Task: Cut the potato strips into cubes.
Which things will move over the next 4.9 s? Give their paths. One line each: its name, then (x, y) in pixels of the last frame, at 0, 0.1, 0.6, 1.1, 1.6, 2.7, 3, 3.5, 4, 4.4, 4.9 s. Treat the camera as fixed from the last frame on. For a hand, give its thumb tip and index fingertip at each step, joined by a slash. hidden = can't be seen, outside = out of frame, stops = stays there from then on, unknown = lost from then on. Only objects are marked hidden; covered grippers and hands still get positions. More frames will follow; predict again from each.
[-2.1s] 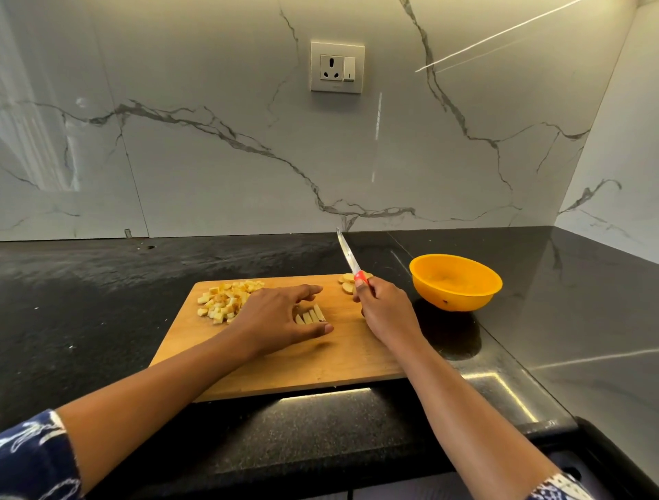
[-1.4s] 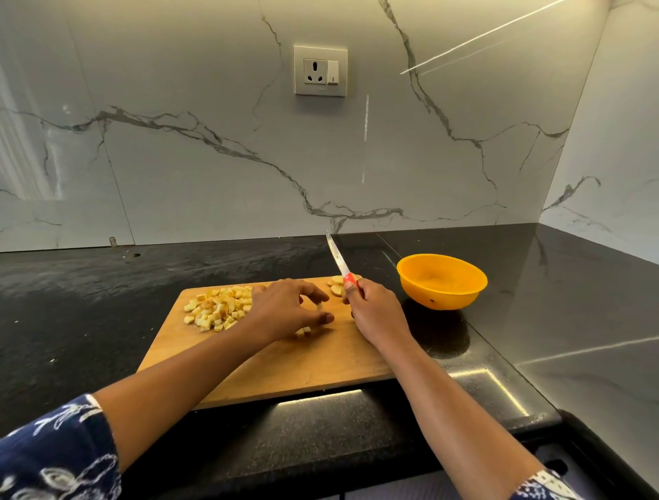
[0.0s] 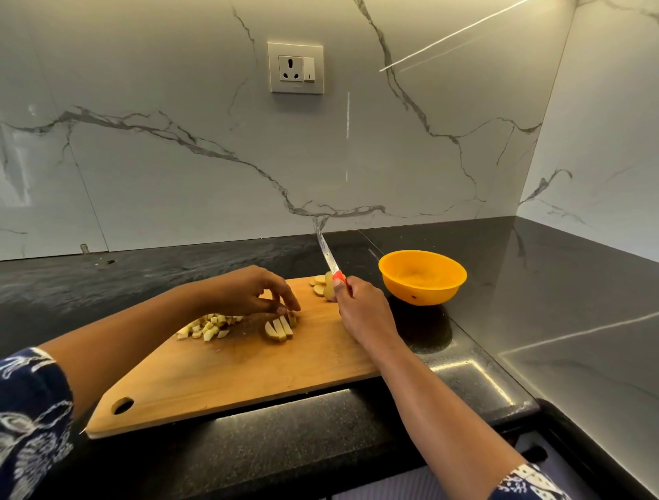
red-handled knife: (335, 269) (335, 269) (336, 270) (335, 269) (334, 271) (314, 348) (298, 352) (298, 349) (300, 348) (303, 343) (288, 348)
bunch of potato strips: (280, 327) (280, 327) (280, 327) (279, 327) (289, 321) (286, 323) (269, 328) stops
left hand: (284, 312)/(300, 311) (286, 313)/(300, 314) (297, 309)/(304, 310) (271, 333)/(302, 319) (297, 326)/(294, 309) (293, 325)/(292, 302) (274, 330)/(272, 309) (272, 333)/(271, 304) (271, 329)/(268, 296) (271, 328)/(267, 299) (273, 332)/(269, 313)
right hand: (337, 272)/(335, 283) (337, 272)/(335, 284) (337, 273)/(335, 286) (338, 272)/(335, 287) (335, 273)/(332, 288) (323, 354)/(320, 312) (303, 359)/(303, 313) (301, 346)/(301, 309) (300, 349)/(302, 310) (304, 344)/(304, 307) (291, 353)/(285, 309)

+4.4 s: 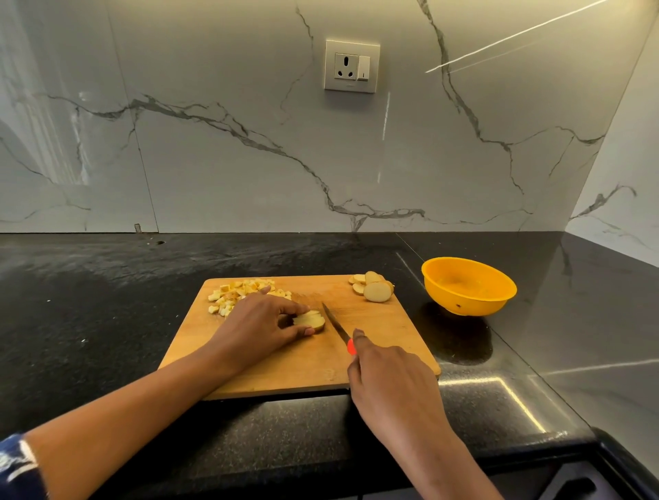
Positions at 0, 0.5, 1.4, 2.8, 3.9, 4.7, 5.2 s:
red-handled knife: (347, 339) (334, 342) (339, 343) (321, 341) (364, 294) (361, 287) (356, 288)
bunch of potato strips: (309, 322) (311, 321) (308, 321) (309, 320) (310, 321) (279, 305) (282, 316)
left hand: (315, 321)/(311, 292) (317, 326)/(312, 306) (311, 326)/(305, 296) (300, 315)/(298, 297) (295, 316)/(295, 307) (295, 298)/(298, 293) (311, 324)/(311, 311)
right hand: (349, 340)/(350, 304) (336, 348)/(332, 304) (344, 351)/(338, 308) (323, 344)/(317, 303) (366, 295)/(358, 266) (365, 287)/(363, 268) (359, 289)/(357, 268)

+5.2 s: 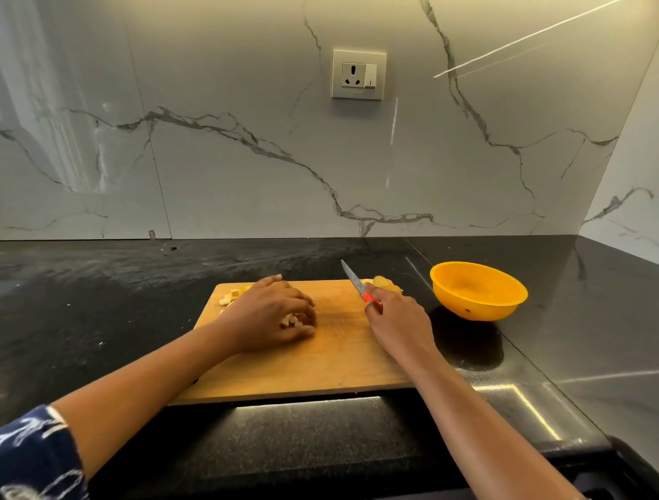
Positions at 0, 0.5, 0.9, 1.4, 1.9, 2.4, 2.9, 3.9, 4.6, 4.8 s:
red-handled knife: (364, 293) (392, 272) (420, 266) (420, 266) (412, 271) (398, 276) (367, 324) (343, 326) (383, 367) (371, 336)
thick potato slice: (386, 295) (386, 295) (386, 295) (389, 294) (342, 300) (327, 329) (330, 324) stops
left hand: (320, 328)/(319, 315) (319, 281)/(321, 273) (384, 290)/(386, 272) (386, 298)/(390, 281) (341, 311)/(351, 299) (282, 321)/(290, 310) (322, 330)/(329, 318) (316, 348)/(333, 323) (316, 340)/(330, 321) (316, 338)/(327, 322)
right hand: (367, 293)/(365, 273) (394, 276)/(398, 255) (421, 272)/(430, 251) (423, 273)/(429, 253) (415, 274)/(422, 254) (400, 280)/(405, 259) (370, 328)/(363, 298) (343, 334)/(335, 303) (383, 359)/(365, 316) (373, 335)/(359, 293)

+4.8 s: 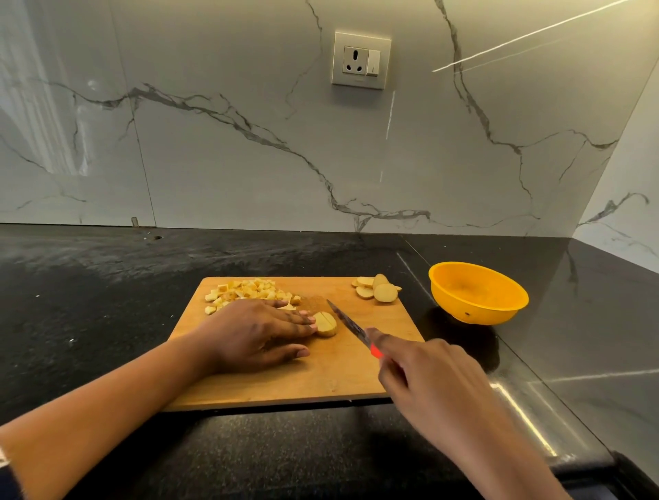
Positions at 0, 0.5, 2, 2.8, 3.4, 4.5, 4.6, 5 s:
red-handled knife: (369, 341) (348, 341) (339, 355) (366, 390) (380, 293) (380, 310) (381, 324) (358, 352)
thick potato slice: (324, 324) (324, 323) (330, 333) (337, 342) (329, 331) (322, 320) stops
left hand: (309, 341)/(321, 323) (308, 348)/(321, 321) (307, 346)/(319, 331) (330, 337)/(345, 325) (353, 347)/(352, 311) (334, 323)/(322, 298) (331, 330)/(320, 295) (315, 318)/(321, 304)
right hand: (372, 340)/(357, 295) (348, 336)/(333, 300) (343, 366)/(329, 319) (370, 407)/(355, 349) (381, 296)/(378, 266) (377, 312)/(376, 281) (379, 322)/(374, 291) (353, 347)/(350, 308)

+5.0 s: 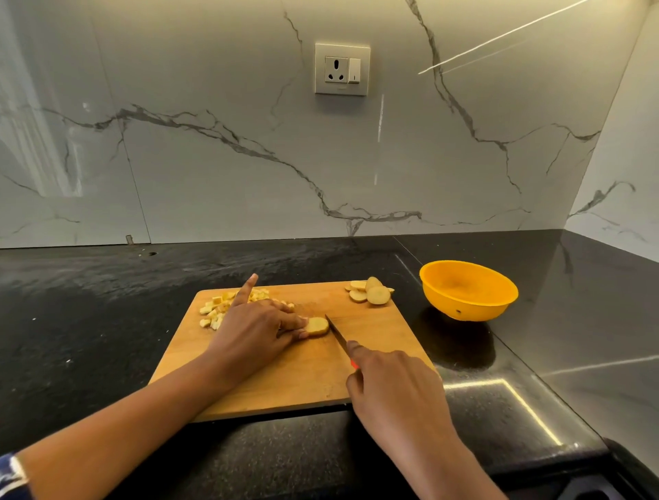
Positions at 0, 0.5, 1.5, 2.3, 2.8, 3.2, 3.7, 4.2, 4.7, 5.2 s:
red-handled knife: (350, 356) (355, 345) (342, 356) (335, 343) (321, 333) (337, 361) (322, 344) (324, 353) (325, 355) (329, 355)
left hand: (308, 324)/(314, 310) (314, 331)/(315, 313) (314, 331)/(321, 318) (294, 361)/(317, 318) (296, 365)/(318, 321) (295, 363)/(317, 321) (291, 359)/(312, 321) (291, 359)/(313, 323) (294, 366)/(315, 345) (291, 347)/(304, 316)
right hand: (345, 351)/(341, 313) (351, 341)/(348, 300) (345, 372)/(332, 325) (333, 344)/(328, 303) (322, 349)/(316, 311) (339, 376)/(326, 328) (321, 351)/(318, 308) (324, 372)/(315, 323) (329, 375)/(318, 325) (323, 361)/(319, 312)

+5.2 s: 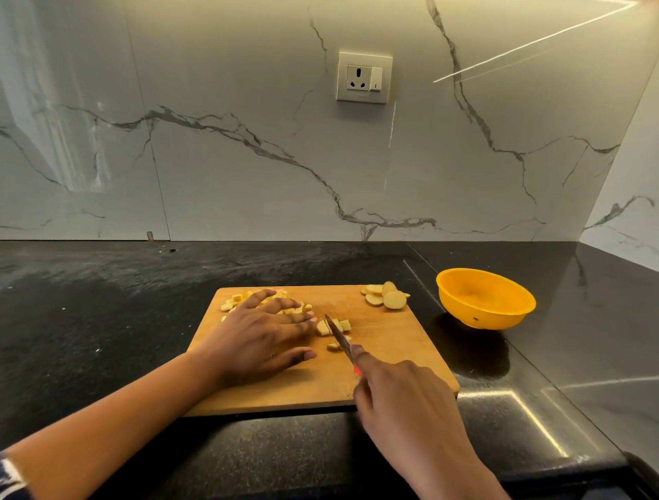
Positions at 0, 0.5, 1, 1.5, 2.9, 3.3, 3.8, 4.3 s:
red-handled knife: (351, 356) (336, 340) (360, 353) (356, 344) (393, 310) (382, 301) (383, 279) (421, 260)
thick potato slice: (334, 328) (332, 327) (332, 328) (333, 333) (299, 321) (293, 318) (302, 312) hidden
left hand: (313, 346)/(323, 317) (314, 352)/(328, 325) (313, 345)/(316, 330) (337, 342)/(346, 330) (311, 289)/(307, 283) (305, 294)/(304, 289) (321, 314)/(322, 305) (350, 291)/(351, 278)
right hand: (345, 361)/(342, 313) (334, 350)/(327, 311) (354, 351)/(341, 309) (358, 377)/(349, 347) (396, 313)/(398, 293) (384, 301)/(384, 289) (386, 284)/(390, 274) (426, 268)/(425, 261)

